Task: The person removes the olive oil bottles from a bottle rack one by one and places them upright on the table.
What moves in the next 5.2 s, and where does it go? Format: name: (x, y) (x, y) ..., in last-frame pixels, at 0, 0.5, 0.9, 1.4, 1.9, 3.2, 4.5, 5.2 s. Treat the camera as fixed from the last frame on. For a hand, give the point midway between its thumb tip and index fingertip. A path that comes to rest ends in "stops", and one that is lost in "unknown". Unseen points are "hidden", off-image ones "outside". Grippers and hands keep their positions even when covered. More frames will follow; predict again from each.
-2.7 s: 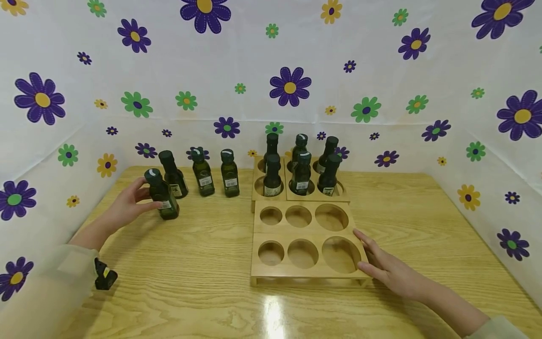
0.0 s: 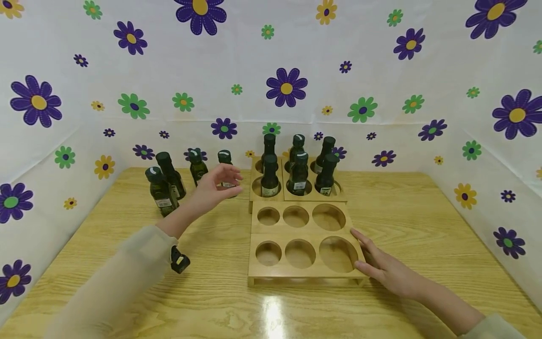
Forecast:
round dark green olive oil bottle: (269, 177) (269, 177) (270, 176) (270, 175) (270, 175) (256, 167) (207, 185) (199, 190)
left hand: (244, 180) (267, 177) (272, 176) (274, 178) (273, 176) (260, 166) (211, 182) (203, 185)

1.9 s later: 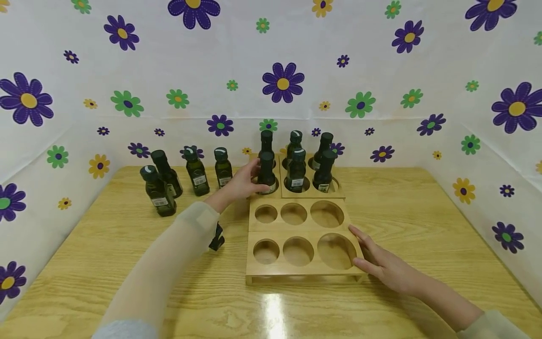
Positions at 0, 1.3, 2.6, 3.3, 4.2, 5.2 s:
round dark green olive oil bottle: (267, 172) (252, 164) (202, 183) (194, 189) stops
left hand: (271, 174) (256, 164) (208, 180) (200, 183) (195, 184) (195, 184)

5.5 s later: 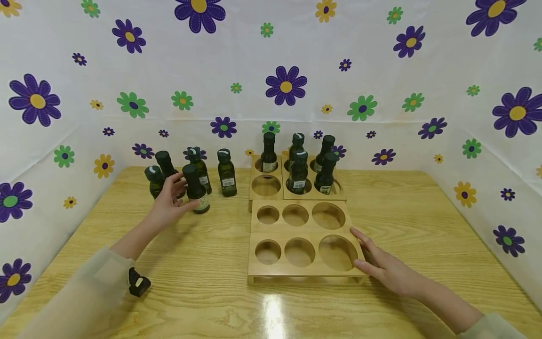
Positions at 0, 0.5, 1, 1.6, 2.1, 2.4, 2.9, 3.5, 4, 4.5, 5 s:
left hand: (194, 187) (190, 196) (227, 189) (270, 176) (285, 169) (290, 165) (298, 165) (299, 168) (299, 167) (298, 166) (297, 158)

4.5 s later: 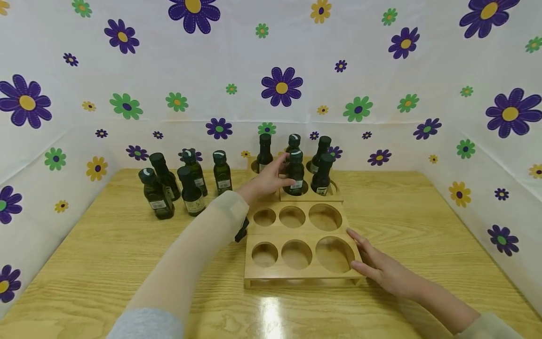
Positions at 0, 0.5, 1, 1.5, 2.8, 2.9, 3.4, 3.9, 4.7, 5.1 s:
square dark green olive oil bottle: (296, 173) (293, 164) (281, 156) (263, 163) (223, 187) (223, 189) (221, 194) (222, 193) stops
left hand: (294, 167) (293, 159) (279, 148) (263, 158) (224, 181) (224, 183) (222, 186) (222, 186) (222, 183) (217, 187)

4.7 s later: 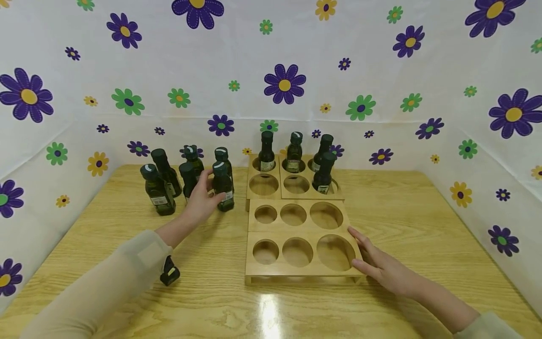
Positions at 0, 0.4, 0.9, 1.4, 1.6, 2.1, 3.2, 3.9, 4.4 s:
left hand: (224, 180) (218, 184) (222, 192) (278, 179) (295, 174) (315, 167) (323, 171) (323, 168) (326, 163)

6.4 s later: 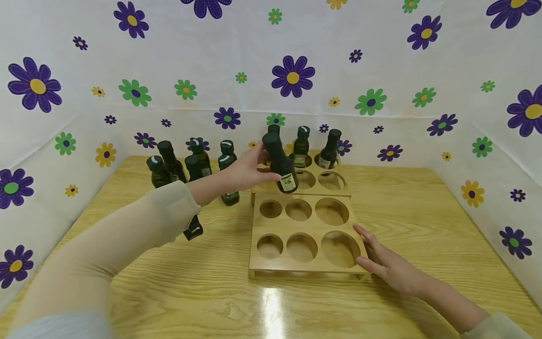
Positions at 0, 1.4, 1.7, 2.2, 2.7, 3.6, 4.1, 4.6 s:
round dark green olive oil bottle: (281, 165) (187, 197) (171, 201) (158, 205) (156, 205) (157, 204) (160, 208) (160, 208)
left hand: (281, 161) (191, 194) (176, 196) (163, 200) (161, 199) (162, 197) (146, 188) (176, 179)

